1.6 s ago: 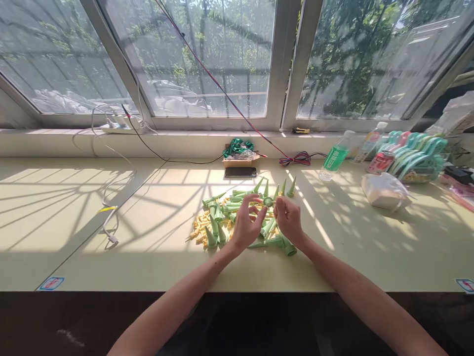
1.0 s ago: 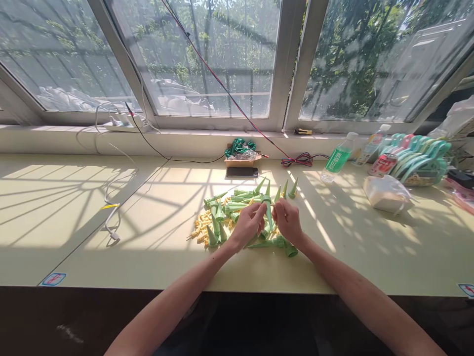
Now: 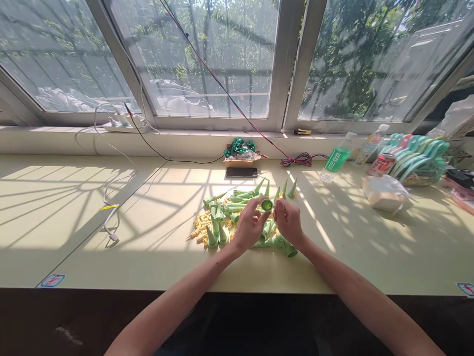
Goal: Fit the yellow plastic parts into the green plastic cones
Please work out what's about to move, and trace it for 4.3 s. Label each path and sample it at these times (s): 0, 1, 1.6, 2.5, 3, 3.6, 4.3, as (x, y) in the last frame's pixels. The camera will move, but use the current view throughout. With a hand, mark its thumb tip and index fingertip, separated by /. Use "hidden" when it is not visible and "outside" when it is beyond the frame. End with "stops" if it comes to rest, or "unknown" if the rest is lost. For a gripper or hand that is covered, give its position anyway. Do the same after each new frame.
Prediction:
left hand: (272, 212)/(269, 200) (273, 210)/(272, 206) (270, 212)/(273, 201) (266, 202)/(260, 207) (267, 204)/(266, 216) (272, 213)/(269, 202) (257, 200)/(265, 218)

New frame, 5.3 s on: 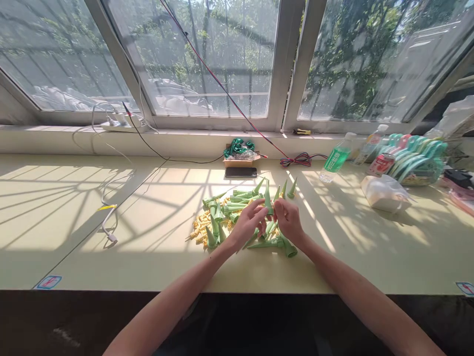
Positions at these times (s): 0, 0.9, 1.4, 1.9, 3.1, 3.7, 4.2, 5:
left hand: (270, 209)/(272, 202) (258, 198)/(259, 214) (261, 200)/(263, 220) (268, 204)/(265, 214) (272, 215)/(269, 207) (259, 199)/(266, 223) (261, 200)/(268, 223) (272, 213)/(277, 209)

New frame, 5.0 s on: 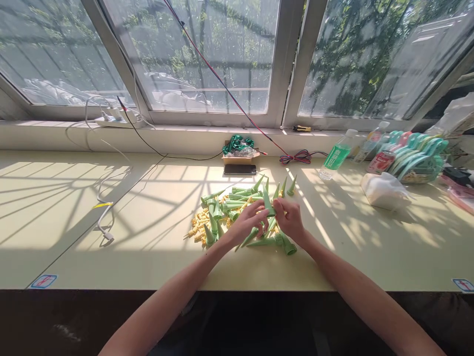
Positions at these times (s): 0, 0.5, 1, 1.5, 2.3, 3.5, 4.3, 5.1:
green plastic cone: (268, 203) (269, 202) (264, 200) (263, 194) (267, 192) (274, 196) (278, 195) (277, 198)
left hand: (272, 211)/(277, 207) (272, 217)/(275, 203) (269, 208)/(271, 194) (267, 205)/(268, 196) (273, 207)/(271, 200) (274, 210)/(276, 207) stops
right hand: (275, 202)/(280, 217) (274, 200)/(276, 217) (269, 202)/(275, 216) (266, 205)/(273, 217) (274, 203)/(271, 220) (273, 199)/(269, 200) (272, 199)/(273, 203) (271, 200)/(274, 203)

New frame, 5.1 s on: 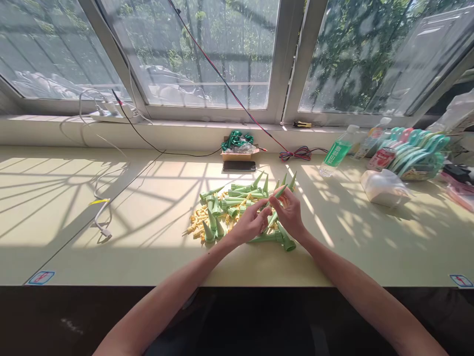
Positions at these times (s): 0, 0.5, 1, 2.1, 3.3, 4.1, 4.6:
green plastic cone: (276, 195) (276, 195) (275, 196) (273, 196) (271, 200) (270, 207) (271, 208)
left hand: (274, 208)/(278, 203) (274, 208)/(277, 200) (275, 209)/(278, 203) (272, 205)/(274, 211) (274, 208)/(276, 205) (263, 197)/(277, 216) (266, 199)/(275, 218)

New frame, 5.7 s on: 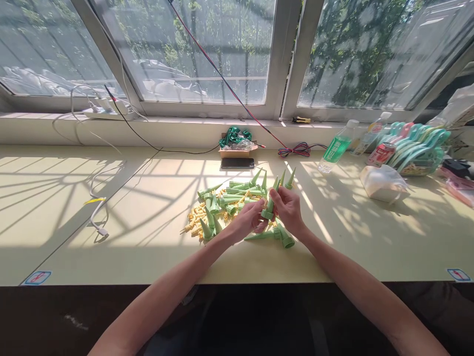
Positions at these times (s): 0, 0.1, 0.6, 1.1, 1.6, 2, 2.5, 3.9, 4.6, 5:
green plastic cone: (270, 206) (270, 206) (269, 205) (270, 199) (270, 198) (270, 198) (260, 191) stops
left hand: (266, 200)/(272, 216) (267, 201)/(273, 215) (267, 199)/(270, 215) (275, 208)/(275, 210) (276, 210)/(272, 214) (277, 210)/(275, 211) (271, 204)/(265, 201) (255, 190)/(256, 196) (258, 193)/(257, 196) (259, 194)/(254, 203)
right hand: (270, 192)/(277, 205) (271, 190)/(277, 204) (270, 192)/(277, 205) (273, 188)/(267, 196) (273, 189)/(266, 195) (272, 189)/(264, 195) (270, 194)/(264, 191) (262, 197)/(262, 200) (260, 199)/(263, 207) (260, 201)/(265, 211)

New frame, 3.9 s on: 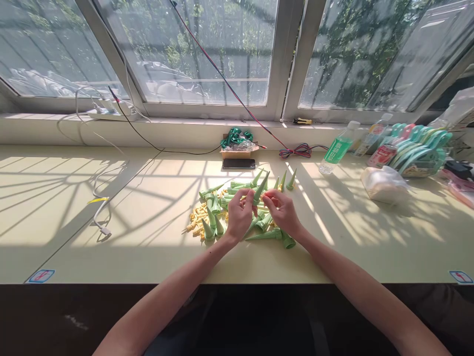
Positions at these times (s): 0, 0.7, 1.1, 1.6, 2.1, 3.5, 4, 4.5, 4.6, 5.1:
left hand: (257, 191)/(257, 196) (259, 193)/(258, 197) (260, 194)/(255, 203) (260, 195)/(255, 204) (260, 196)/(257, 203) (264, 195)/(266, 205) stops
right hand: (263, 197)/(263, 200) (262, 200)/(264, 208) (261, 202)/(266, 212) (263, 202)/(272, 213) (262, 201)/(267, 212) (257, 205)/(268, 214) (257, 206)/(268, 218) stops

